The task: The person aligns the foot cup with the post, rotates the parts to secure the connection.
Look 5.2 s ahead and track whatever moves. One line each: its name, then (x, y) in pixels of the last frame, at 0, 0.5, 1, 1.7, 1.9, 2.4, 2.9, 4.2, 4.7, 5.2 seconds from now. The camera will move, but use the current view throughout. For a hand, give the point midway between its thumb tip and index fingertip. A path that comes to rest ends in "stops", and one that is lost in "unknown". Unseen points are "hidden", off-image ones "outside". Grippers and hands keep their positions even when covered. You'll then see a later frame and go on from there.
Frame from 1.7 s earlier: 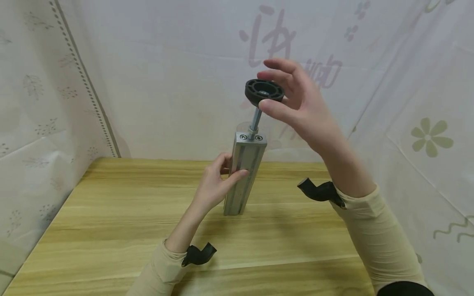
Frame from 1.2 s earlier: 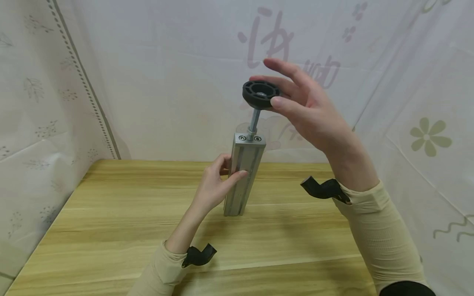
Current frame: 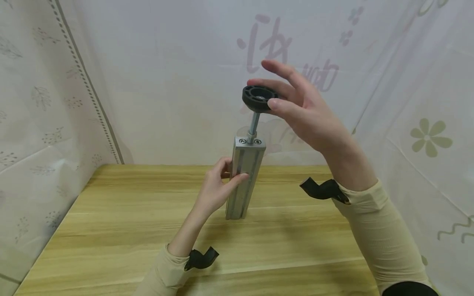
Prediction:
right hand: (262, 82) (252, 87) (261, 82) (254, 88) (253, 88) (260, 80) (253, 90) (256, 89) (258, 82) (260, 84)

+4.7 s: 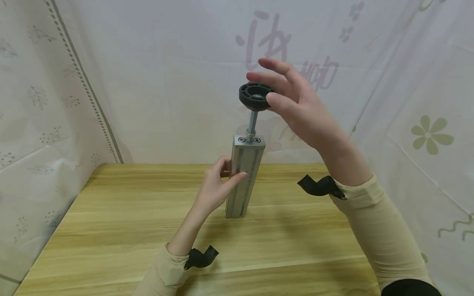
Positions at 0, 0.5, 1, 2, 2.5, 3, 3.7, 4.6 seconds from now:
right hand: (257, 78) (258, 79) (255, 83) (250, 85) (259, 80) (256, 83) (255, 77) (249, 81)

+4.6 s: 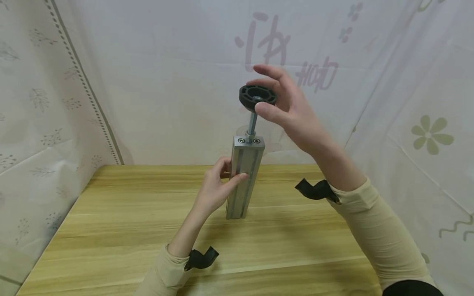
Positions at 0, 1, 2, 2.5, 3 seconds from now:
right hand: (249, 84) (249, 87) (247, 124) (240, 143) (238, 148)

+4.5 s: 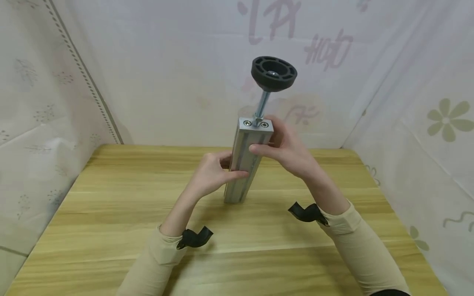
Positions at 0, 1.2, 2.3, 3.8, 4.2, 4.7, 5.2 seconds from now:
silver aluminum profile post: hidden (242, 163) (231, 171) (223, 181) stops
black foot cup with threaded stem: hidden (326, 100) (323, 143) (310, 160) stops

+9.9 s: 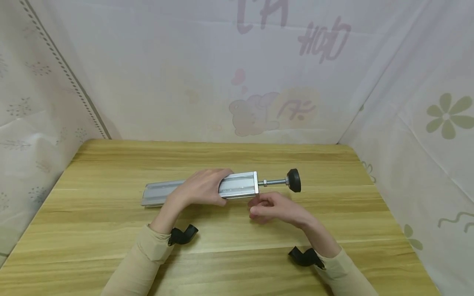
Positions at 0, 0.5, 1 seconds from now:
right hand: (243, 207) (255, 212) (283, 189)

